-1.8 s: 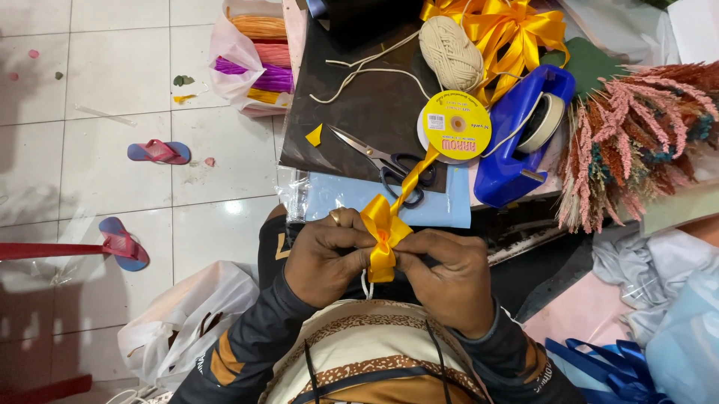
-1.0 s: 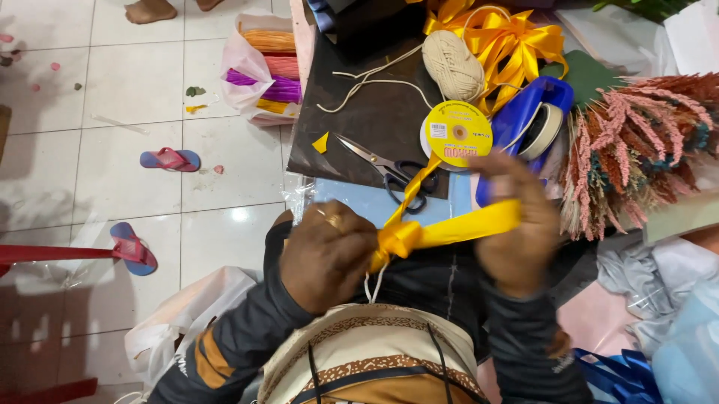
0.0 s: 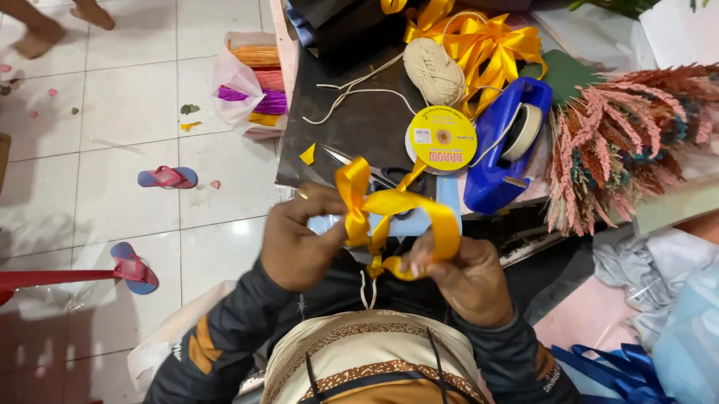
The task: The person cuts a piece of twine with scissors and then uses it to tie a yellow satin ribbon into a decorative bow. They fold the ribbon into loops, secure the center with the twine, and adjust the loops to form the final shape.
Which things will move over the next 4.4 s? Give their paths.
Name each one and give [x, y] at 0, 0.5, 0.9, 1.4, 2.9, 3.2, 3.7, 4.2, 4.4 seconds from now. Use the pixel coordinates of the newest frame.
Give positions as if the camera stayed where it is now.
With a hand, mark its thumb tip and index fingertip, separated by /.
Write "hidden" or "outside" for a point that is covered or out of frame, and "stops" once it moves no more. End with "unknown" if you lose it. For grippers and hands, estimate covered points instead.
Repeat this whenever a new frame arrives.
yellow satin ribbon bow: [362, 209] [393, 229] [388, 230] [386, 228] [391, 239] [371, 222] [287, 173] [385, 239] [394, 243]
left hand: [355, 219]/[350, 215] [389, 250]/[385, 246] [382, 249]/[379, 244] [383, 249]/[381, 243] [383, 254]/[380, 250] [366, 237]/[368, 234] [285, 186]/[296, 183] [373, 243]/[382, 244] [380, 248]/[387, 248]
right hand: [427, 265]/[418, 262] [407, 239]/[403, 233] [406, 243]/[403, 243] [401, 246]/[403, 244] [394, 251]/[409, 246] [393, 257]/[386, 223] [426, 301]/[416, 310] [419, 221]/[405, 233] [417, 226]/[401, 230]

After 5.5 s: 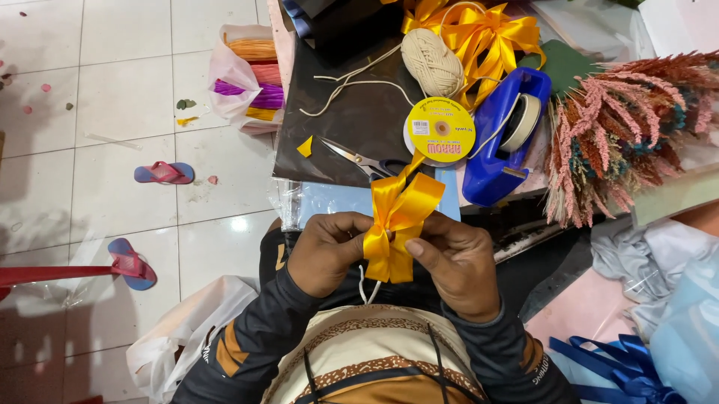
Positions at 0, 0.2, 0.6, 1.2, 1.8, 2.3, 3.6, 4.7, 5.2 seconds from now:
yellow satin ribbon bow: [393, 229] [394, 228] [389, 223] [384, 222] [383, 227] [374, 233] [262, 204] [391, 292] [317, 251]
ribbon spool with yellow label: [442, 129] [442, 129] [442, 129] [442, 129] [442, 129] [442, 129] [428, 159] [450, 261] [501, 221]
left hand: [380, 234]/[386, 232] [381, 235]/[387, 232] [381, 236]/[384, 231] [379, 235]/[379, 232] [380, 240]/[380, 238] [370, 243]/[369, 246] [249, 197]/[245, 192] [399, 278]/[416, 268] [272, 247]/[291, 240]
right hand: [410, 244]/[405, 229] [403, 242]/[400, 229] [398, 234]/[401, 225] [394, 232]/[392, 228] [394, 232]/[388, 228] [380, 230]/[375, 209] [444, 151]/[430, 115] [473, 288]/[482, 255] [492, 237]/[517, 201]

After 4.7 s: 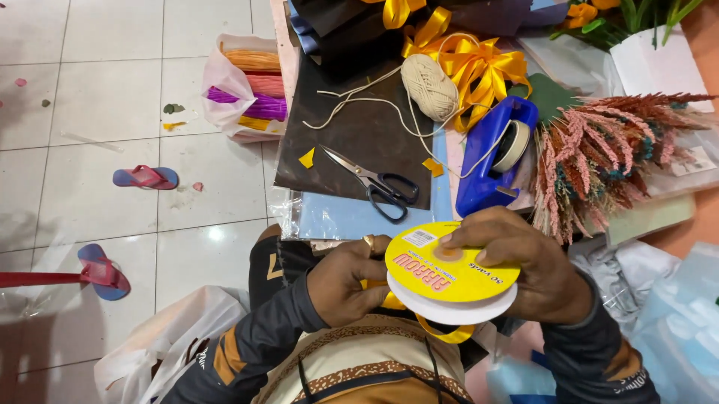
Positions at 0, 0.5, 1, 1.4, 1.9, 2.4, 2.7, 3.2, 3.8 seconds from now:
yellow satin ribbon bow: [391, 300] [317, 259] [3, 280] [313, 316] [301, 207] [302, 221] [293, 234] [291, 223] [370, 232]
ribbon spool with yellow label: [452, 269] [495, 234] [584, 140] [418, 134] stops
left hand: [399, 286]/[415, 277] [272, 253]/[291, 247] [34, 285]/[34, 279] [284, 307]/[290, 320] [295, 212]/[304, 204] [298, 226]/[304, 227] [286, 236]/[296, 236] [282, 219]/[296, 222] [359, 237]/[365, 241]
right hand: [473, 295]/[484, 264] [486, 249]/[512, 216] [548, 154]/[596, 110] [389, 223]/[379, 146] [552, 206]/[598, 135] [398, 256]/[387, 227] [446, 237]/[438, 217] [456, 232]/[442, 227] [391, 224]/[382, 212]

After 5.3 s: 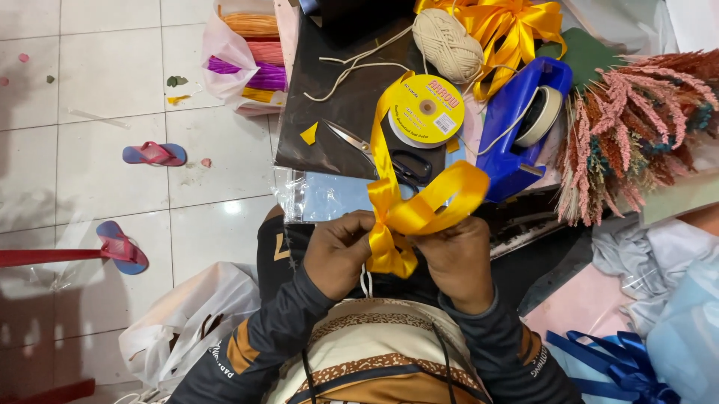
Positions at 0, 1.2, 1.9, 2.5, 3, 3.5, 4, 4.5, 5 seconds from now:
yellow satin ribbon bow: [395, 221] [387, 214] [386, 216] [387, 232] [341, 193] [277, 158] [355, 216] [297, 164] [372, 209]
left hand: [385, 232]/[388, 233] [376, 228]/[375, 219] [373, 234]/[373, 227] [374, 242]/[371, 235] [322, 202]/[330, 205] [258, 172]/[270, 169] [335, 228]/[355, 208] [277, 176]/[288, 173] [357, 210]/[364, 210]
right hand: [397, 226]/[404, 217] [395, 224]/[389, 225] [387, 228]/[381, 222] [386, 232]/[386, 218] [360, 264]/[344, 221] [446, 257]/[436, 257] [382, 216]/[364, 218] [434, 294]/[433, 302] [427, 224]/[419, 242]

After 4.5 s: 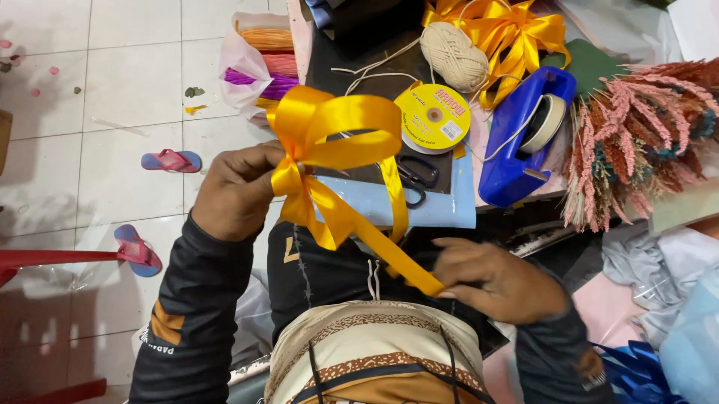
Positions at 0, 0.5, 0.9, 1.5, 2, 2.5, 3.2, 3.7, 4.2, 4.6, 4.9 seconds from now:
yellow satin ribbon bow: [311, 163] [381, 207] [387, 210] [409, 221] [408, 219] [410, 212] [404, 215] [383, 202] [379, 210] [293, 173] [257, 141]
left hand: [292, 174]/[302, 172] [367, 208]/[373, 209] [371, 206]/[381, 208] [396, 227]/[400, 226] [392, 218]/[396, 217] [400, 222]/[401, 217] [395, 228]/[392, 221] [375, 213]/[375, 215] [362, 212]/[368, 215] [275, 181]/[289, 182] [233, 137]/[241, 146]
right hand: [441, 291]/[440, 299] [434, 221]/[426, 238] [434, 248]/[427, 253] [447, 258]/[448, 225] [424, 224]/[422, 213] [413, 224]/[411, 214] [411, 220]/[413, 211] [407, 249]/[398, 226] [402, 227]/[409, 193] [453, 215]/[447, 196] [495, 219]/[514, 214]

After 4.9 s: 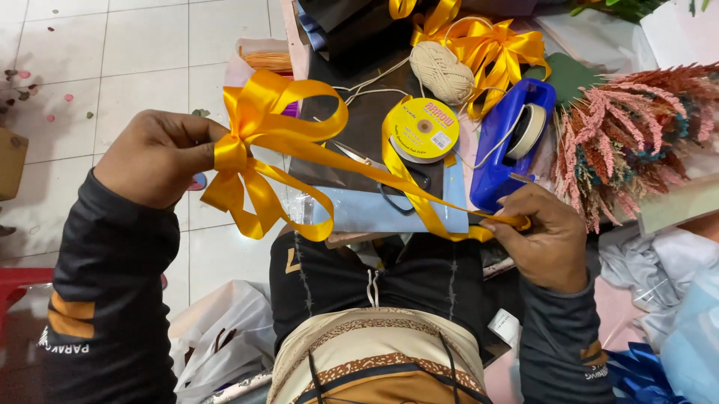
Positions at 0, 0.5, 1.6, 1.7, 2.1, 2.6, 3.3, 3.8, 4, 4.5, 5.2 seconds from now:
yellow satin ribbon bow: [258, 151] [280, 156] [302, 188] [286, 181] [248, 120] [326, 155] [373, 203] [354, 197] [341, 191] [361, 214] [383, 217]
left hand: [237, 148]/[244, 156] [256, 154]/[271, 152] [283, 190]/[290, 190] [265, 183]/[274, 183] [226, 119]/[245, 118] [311, 148]/[321, 148] [350, 204]/[363, 208] [331, 195]/[346, 196] [323, 190]/[335, 190] [348, 216]/[355, 217] [376, 219]/[379, 226]
right hand: [486, 220]/[503, 215] [414, 247]/[420, 206] [421, 178]/[408, 151] [458, 166]/[450, 137] [443, 209]/[435, 213] [415, 190]/[413, 223] [389, 212]/[387, 201] [360, 207]/[391, 149] [377, 222]/[363, 203] [417, 226]/[423, 179] [388, 215]/[377, 219]

